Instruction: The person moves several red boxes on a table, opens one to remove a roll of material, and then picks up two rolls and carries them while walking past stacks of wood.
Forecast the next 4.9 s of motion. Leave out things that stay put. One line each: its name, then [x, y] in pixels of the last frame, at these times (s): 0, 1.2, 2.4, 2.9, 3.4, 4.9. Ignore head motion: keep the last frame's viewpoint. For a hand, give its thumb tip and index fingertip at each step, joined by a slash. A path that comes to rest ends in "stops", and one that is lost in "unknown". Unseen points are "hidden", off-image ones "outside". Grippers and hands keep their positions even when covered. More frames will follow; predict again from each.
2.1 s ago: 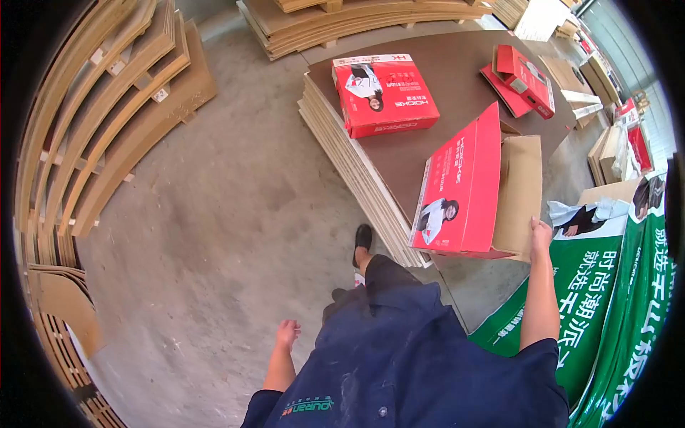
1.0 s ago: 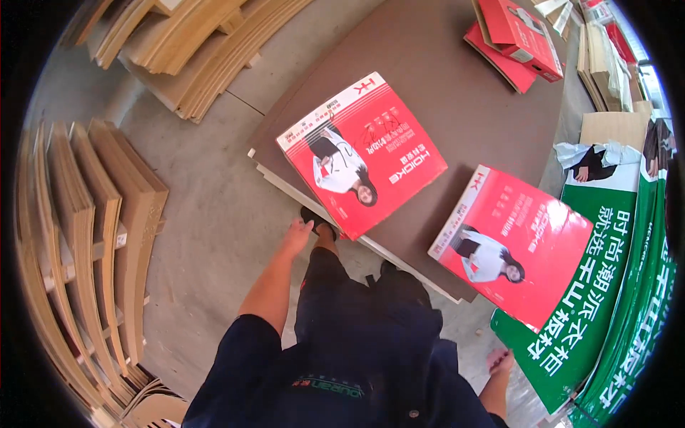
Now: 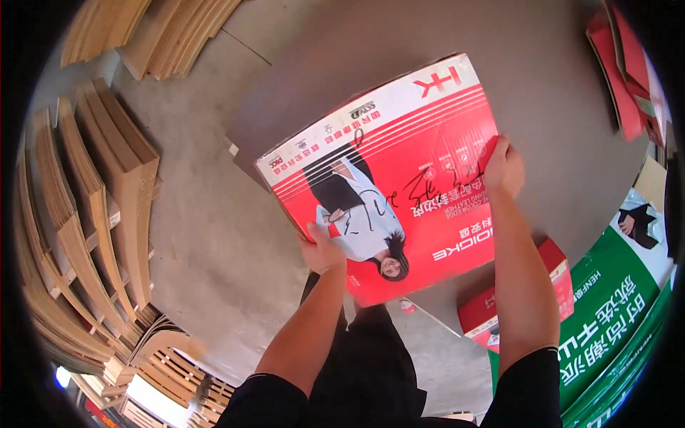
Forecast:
red cardboard box with black handwriting: [387, 182] [392, 227] [386, 222] [387, 223] [386, 225] [419, 226]
left hand: [308, 220]/[308, 225] [326, 195]/[312, 197] [326, 190]/[314, 193] [328, 192]/[318, 199] [329, 195]/[318, 198] [295, 192]/[297, 196]
right hand: [505, 133]/[501, 144] [482, 270]/[477, 264] [476, 221]/[486, 225] [459, 184]/[473, 198] [461, 186]/[475, 202] [412, 185]/[443, 199]

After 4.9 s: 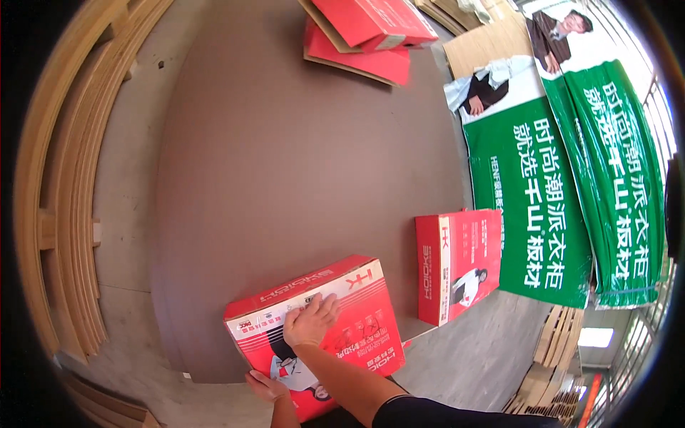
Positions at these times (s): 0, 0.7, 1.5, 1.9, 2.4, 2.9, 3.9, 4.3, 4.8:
red cardboard box with open flaps: [458, 263] [458, 263] [458, 263] [447, 245] [449, 243] [471, 235] [480, 239] stops
red cardboard box with black handwriting: [319, 332] [318, 330] [304, 332] [326, 334] [337, 330] [333, 329] hidden hidden [332, 333]
left hand: [250, 372]/[253, 371] [222, 363]/[213, 362] [285, 308]/[268, 308] [305, 317]/[284, 315] [323, 318]/[301, 314] [326, 319]/[308, 313] unknown
right hand: [297, 309]/[321, 295] [301, 318]/[315, 294] [447, 272]/[463, 264] [468, 271]/[478, 257] [463, 272]/[474, 260] [498, 260]/[499, 256] [511, 274]/[512, 273] [508, 275]/[509, 272] [505, 277]/[507, 273]

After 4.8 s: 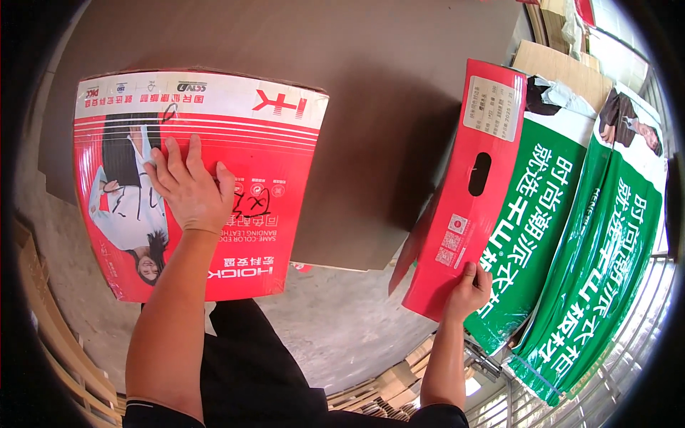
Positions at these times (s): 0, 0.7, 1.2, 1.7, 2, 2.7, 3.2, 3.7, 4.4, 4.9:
red cardboard box with open flaps: [470, 190] [468, 191] [469, 190] [471, 190] [473, 190] [471, 186] [399, 151] [268, 80] stops
red cardboard box with black handwriting: [196, 184] [195, 183] [194, 184] [192, 185] [193, 183] [193, 184] [179, 184] [160, 189] [174, 190] [183, 189]
left hand: [218, 164]/[194, 135] [214, 164]/[190, 134] [215, 165]/[191, 136] [214, 166]/[192, 136] [216, 165]/[192, 135] [219, 166]/[196, 136] [233, 168]/[203, 138] [265, 185]/[260, 156] [268, 197]/[257, 164] [299, 200]/[294, 164]
right hand: [471, 264]/[474, 261] [469, 264]/[473, 262] [470, 264]/[474, 262] [473, 263]/[476, 262] [475, 263]/[478, 262] [475, 259]/[478, 258] [381, 235]/[384, 229] [102, 84]/[117, 59] [104, 85]/[130, 52] [101, 90]/[131, 54]

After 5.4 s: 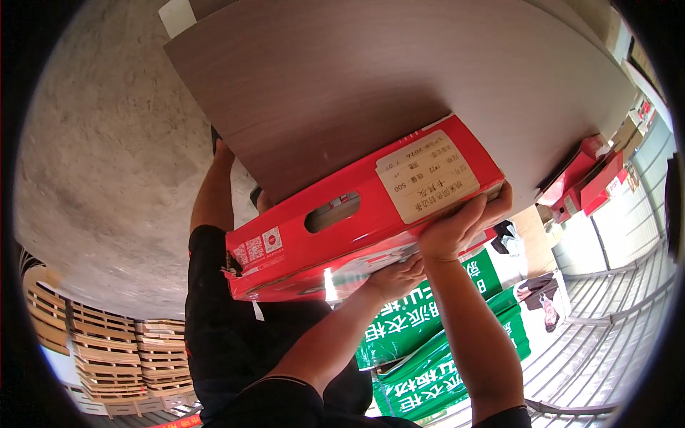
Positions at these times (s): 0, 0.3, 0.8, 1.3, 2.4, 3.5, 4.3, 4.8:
red cardboard box with black handwriting: [364, 219] [358, 216] [365, 215] [365, 215] [367, 211] [370, 210] [384, 231] [422, 258]
left hand: [412, 276]/[426, 261] [415, 284]/[425, 271] [409, 279]/[424, 262] [406, 276]/[423, 259] [406, 275]/[424, 256] [411, 275]/[424, 252] [404, 277]/[419, 255] [433, 202]/[444, 164]
right hand: [481, 193]/[497, 178] [482, 194]/[498, 178] [472, 195]/[496, 178] [470, 194]/[496, 177] [471, 193]/[499, 176] [470, 188]/[497, 174] [456, 179]/[489, 169] [453, 173]/[481, 162]

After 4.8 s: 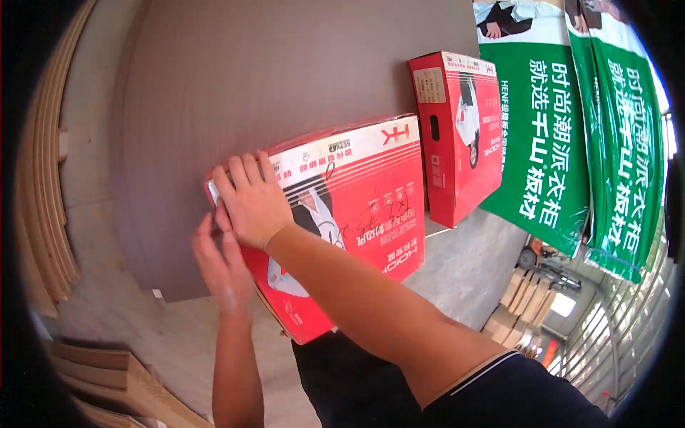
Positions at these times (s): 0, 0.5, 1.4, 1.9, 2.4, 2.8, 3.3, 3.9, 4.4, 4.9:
red cardboard box with black handwriting: [326, 219] [335, 218] [350, 211] [348, 218] [340, 212] [332, 220] [317, 220] [303, 219] [309, 217] [333, 215]
left hand: [224, 238]/[208, 219] [219, 236]/[208, 215] [227, 237]/[212, 216] [242, 239]/[228, 217] [239, 235]/[223, 216] [236, 232]/[222, 212] [221, 223]/[210, 216] [214, 221]/[205, 224] [208, 216]/[184, 213] [341, 126]/[320, 119]
right hand: [222, 204]/[223, 167] [213, 211]/[212, 174] [224, 205]/[223, 163] [236, 206]/[229, 172] [233, 204]/[229, 172] [224, 208]/[223, 174] [257, 194]/[259, 157] [388, 208]/[407, 190] [381, 208]/[396, 189] [375, 214]/[389, 194]

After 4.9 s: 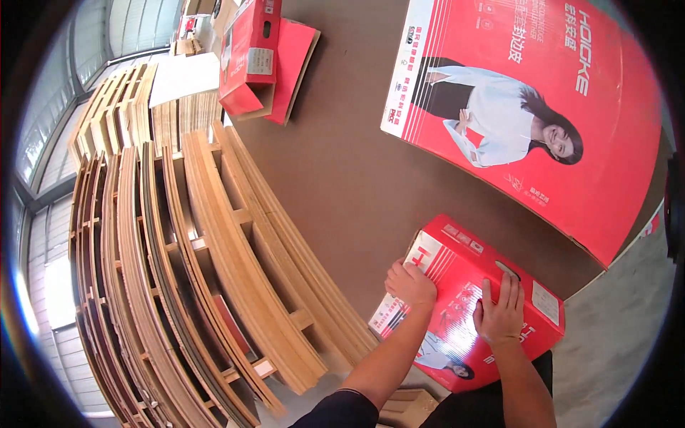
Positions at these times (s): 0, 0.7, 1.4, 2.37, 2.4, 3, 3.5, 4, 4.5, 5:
red cardboard box with black handwriting: [469, 305] [470, 307] [492, 266] [456, 318] stops
red cardboard box with open flaps: [249, 53] [249, 53] [249, 53] [249, 53] [249, 53] [249, 53] [249, 53] [249, 53] [257, 62] [250, 73]
left hand: [408, 264]/[403, 262] [408, 264]/[404, 262] [416, 384]/[415, 368] [346, 363]/[349, 361] [342, 360]/[345, 358] [291, 307]/[296, 304] [272, 258]/[275, 257] [236, 134]/[244, 131] [234, 104]/[243, 102] [217, 98]/[220, 98]
right hand: [480, 305]/[488, 281] [481, 305]/[490, 281] [530, 327]/[543, 310] [412, 387]/[418, 380] [408, 387]/[414, 380] [399, 369]/[402, 366] [323, 308]/[328, 301] [315, 325]/[312, 327] [291, 316]/[293, 317] [282, 305]/[285, 303]

